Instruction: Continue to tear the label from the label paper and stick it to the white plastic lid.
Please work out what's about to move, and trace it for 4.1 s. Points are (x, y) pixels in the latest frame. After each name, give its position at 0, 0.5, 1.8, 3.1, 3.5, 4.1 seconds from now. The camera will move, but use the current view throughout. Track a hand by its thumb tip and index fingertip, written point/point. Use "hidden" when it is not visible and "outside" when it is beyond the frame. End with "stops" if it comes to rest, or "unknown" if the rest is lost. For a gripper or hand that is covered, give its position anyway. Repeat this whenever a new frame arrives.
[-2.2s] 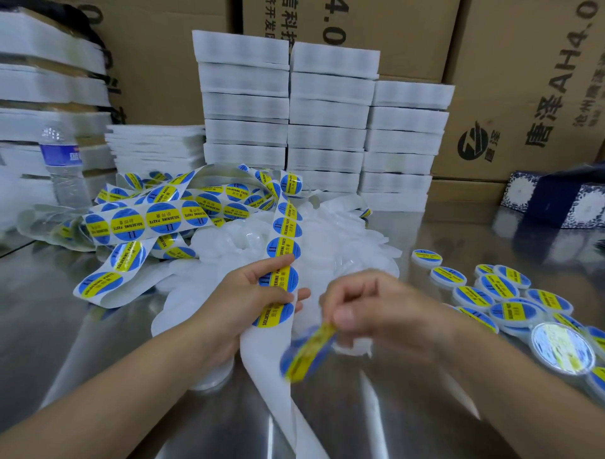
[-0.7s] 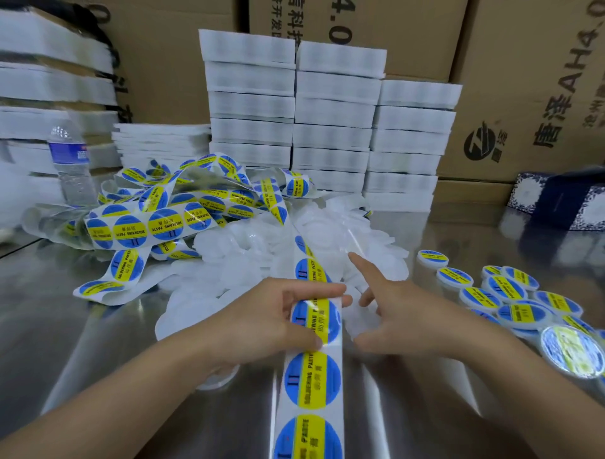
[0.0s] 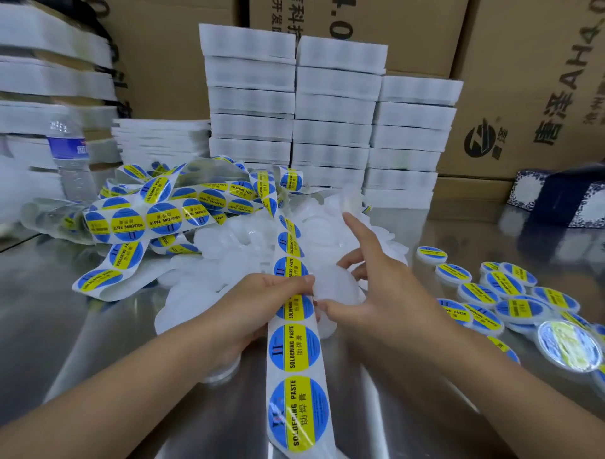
long strip of blue and yellow labels: (294, 312) (294, 312) (291, 310) (298, 314) (303, 323) (304, 324)
round blue and yellow label: (351, 202) (340, 193) (324, 272) (336, 272) (338, 280) (339, 284)
white plastic lid: (336, 288) (327, 278) (324, 275) (336, 274) (338, 281) (339, 286)
left hand: (319, 285)/(324, 302) (318, 289)/(324, 302) (317, 284)/(324, 294) (327, 289)/(332, 296) (332, 316)/(340, 299) (334, 312)/(336, 309)
right hand: (316, 307)/(342, 208) (318, 285)/(334, 215) (361, 243)/(336, 267) (328, 266)/(324, 239) (310, 282)/(315, 273) (320, 265)/(335, 291)

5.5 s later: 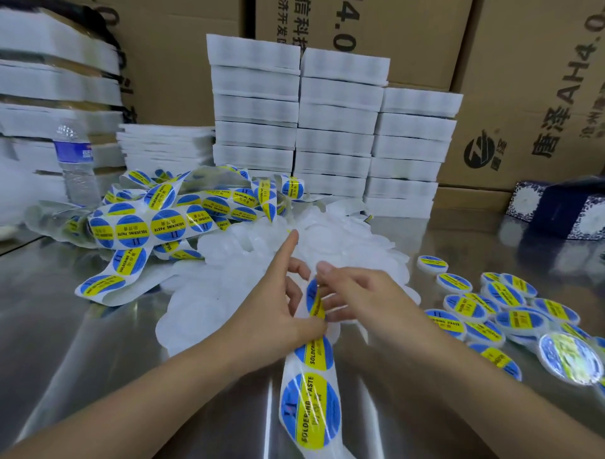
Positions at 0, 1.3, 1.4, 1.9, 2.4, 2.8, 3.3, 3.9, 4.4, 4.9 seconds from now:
long strip of blue and yellow labels: (312, 326) (301, 308) (300, 310) (305, 313) (267, 288) (254, 280) (252, 279) (254, 279) (261, 281) (274, 285)
round blue and yellow label: hidden (343, 416) (333, 422) outside (315, 384) (311, 361) (310, 342) (317, 334) (324, 332) (377, 218)
round blue and yellow label: hidden (320, 357) (314, 362) (314, 412) (287, 334) (278, 313) (273, 303) (278, 303) (286, 298) (293, 363)
round blue and yellow label: hidden (302, 309) (300, 310) (305, 341) (267, 288) (251, 276) (246, 272) (250, 276) (260, 278) (278, 308)
left hand: (329, 321)/(302, 224) (300, 288)/(300, 275) (303, 287)/(303, 278) (318, 274)/(327, 275) (256, 239)/(263, 242) (237, 234)/(228, 219) (224, 232)/(201, 215) (232, 244)/(213, 213) (242, 266)/(249, 228) (268, 276)/(285, 235)
right hand: (308, 263)/(302, 288) (311, 285)/(293, 316) (298, 326)/(287, 329) (305, 355)/(293, 359) (316, 361)/(302, 305) (365, 435)/(292, 327) (310, 333)/(298, 308) (314, 322)/(308, 314) (324, 315)/(325, 313) (394, 222)/(388, 213)

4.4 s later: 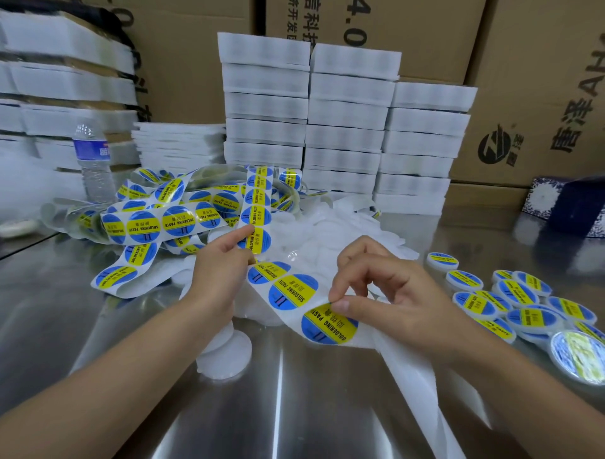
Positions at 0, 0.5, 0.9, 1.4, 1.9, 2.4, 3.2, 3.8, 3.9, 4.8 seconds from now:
long strip of blue and yellow labels: (269, 274) (282, 279) (277, 289) (298, 297) (294, 304) (288, 302) (301, 303) stops
round blue and yellow label: (329, 324) (384, 213) (421, 221) (414, 229) (417, 227) (420, 232) (368, 201) (336, 260) (333, 267) (330, 270)
white plastic lid: hidden (389, 284) (389, 284) (389, 284) (389, 284) (390, 282) (331, 264) (328, 269) stops
round blue and yellow label: (293, 292) (300, 355) (281, 409) (301, 427) (351, 450) (319, 454) (358, 446) stops
round blue and yellow label: (268, 272) (286, 301) (274, 342) (299, 356) (322, 404) (299, 407) (327, 397) stops
left hand: (251, 260)/(258, 223) (276, 270)/(293, 230) (286, 253)/(290, 219) (305, 273)/(326, 244) (294, 284)/(316, 272) (293, 281)/(312, 269) (319, 278)/(325, 287) (321, 284)/(325, 292) stops
right hand: (330, 307)/(330, 305) (402, 217)/(396, 208) (389, 268)/(406, 218) (375, 291)/(398, 225) (386, 287)/(401, 224) (374, 281)/(405, 224) (317, 288)/(348, 213) (373, 228)/(343, 252) (369, 230)/(341, 255) (368, 234)/(338, 253)

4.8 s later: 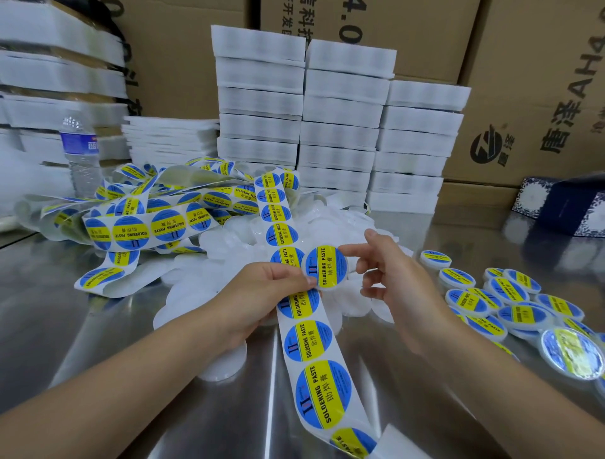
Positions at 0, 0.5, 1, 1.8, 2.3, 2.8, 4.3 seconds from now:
long strip of blue and yellow labels: (299, 303) (298, 304) (301, 303) (307, 318) (309, 316) (296, 296) (271, 272)
round blue and yellow label: (325, 267) (324, 267) (327, 264) (341, 285) (345, 286) (411, 272) hidden
white plastic lid: (325, 269) (324, 269) (327, 266) (341, 288) (345, 288) (412, 274) hidden
round blue and yellow label: (353, 442) (351, 441) (357, 448) hidden hidden (349, 441) (350, 327)
round blue and yellow label: (323, 394) (320, 393) (326, 398) (332, 416) (332, 415) (319, 391) (306, 294)
left hand: (317, 282)/(322, 289) (315, 280)/(323, 285) (318, 278)/(327, 284) (339, 308)/(334, 305) (338, 304)/(335, 301) (309, 268)/(322, 275) (254, 232)/(262, 235)
right hand: (364, 231)/(333, 250) (364, 232)/(334, 254) (349, 244)/(336, 227) (320, 271)/(327, 279) (340, 249)/(340, 282) (409, 244)/(425, 267) (331, 322)/(314, 308)

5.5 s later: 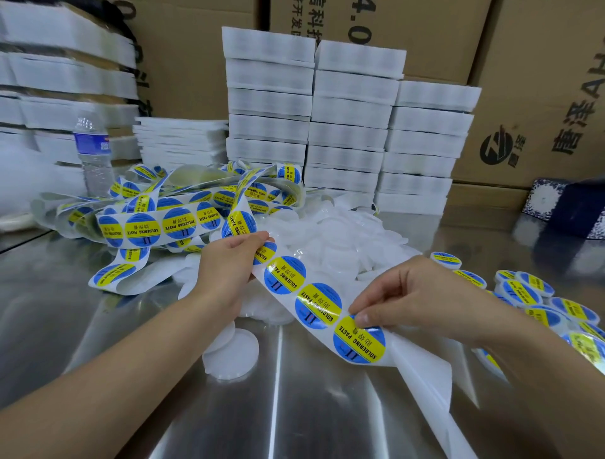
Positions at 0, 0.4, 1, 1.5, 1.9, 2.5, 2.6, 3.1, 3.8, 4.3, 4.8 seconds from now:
long strip of blue and yellow labels: (285, 274) (284, 272) (295, 281) (304, 307) (304, 308) (306, 308) (306, 308) (305, 301) (305, 300) (305, 300) (315, 311)
round blue and yellow label: (359, 339) (358, 345) (365, 274) (369, 236) (376, 220) (357, 208) (358, 206) (346, 254) (338, 268) (337, 273) (350, 275)
white plastic lid: hidden hidden (363, 300) (363, 300) (368, 290) (341, 280) (337, 279) (334, 271) (338, 271) (337, 274) (350, 277)
round blue and yellow label: (319, 306) (318, 297) (319, 372) (331, 409) (330, 407) (331, 407) (331, 405) (330, 400) (329, 399) (331, 399) (346, 421)
left hand: (267, 232)/(276, 238) (266, 232)/(276, 236) (303, 261)/(314, 241) (319, 292)/(333, 289) (318, 287)/(330, 290) (331, 287)/(329, 297) (329, 284)/(328, 296) (326, 279)/(326, 288) (324, 277)/(328, 286) (324, 278)/(328, 289) (342, 289)/(339, 294)
right hand: (353, 326)/(346, 316) (383, 336)/(383, 341) (376, 270)/(371, 239) (355, 311)/(355, 238) (354, 300)/(360, 221) (325, 299)/(338, 225) (328, 303)/(334, 227) (381, 238)/(359, 251) (368, 245)/(350, 259) (364, 253)/(349, 260) (331, 283)/(330, 252)

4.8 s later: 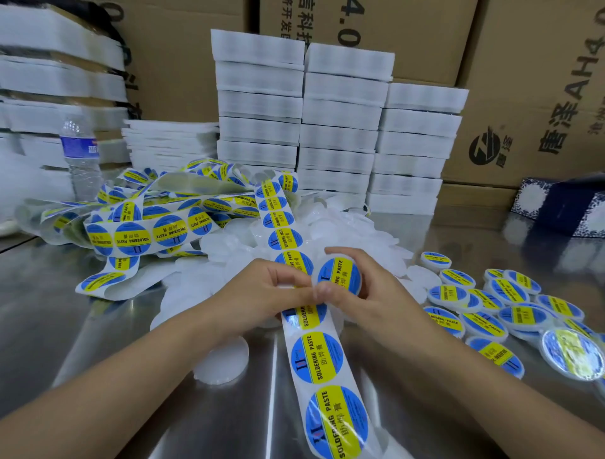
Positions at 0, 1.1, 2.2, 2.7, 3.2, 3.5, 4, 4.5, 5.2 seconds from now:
long strip of blue and yellow labels: (304, 313) (310, 316) (300, 301) (291, 294) (287, 285) (280, 278) (280, 280) (280, 277) (285, 290)
round blue and yellow label: (338, 277) (344, 293) (385, 264) (408, 274) (441, 288) (468, 299) (468, 299) (468, 299) hidden
white plastic lid: (338, 279) (344, 295) (385, 266) (409, 276) (441, 290) (468, 302) (468, 302) (468, 302) hidden
round blue and yellow label: (336, 423) (344, 423) (332, 405) (324, 392) (326, 375) (328, 355) (332, 346) (327, 349) hidden
left hand: (331, 291)/(328, 296) (336, 305)/(328, 312) (324, 268)/(330, 284) (306, 264)/(318, 274) (297, 256)/(310, 264) (289, 251)/(300, 256) (288, 256)/(300, 260) (288, 255)/(297, 258) (303, 278)/(311, 263)
right hand: (319, 285)/(319, 254) (339, 256)/(347, 297) (362, 277)/(378, 233) (448, 286)/(471, 271) (363, 277)/(362, 266) (322, 355)/(313, 312) (320, 346)/(321, 331) (322, 340)/(326, 335) (381, 243)/(376, 239)

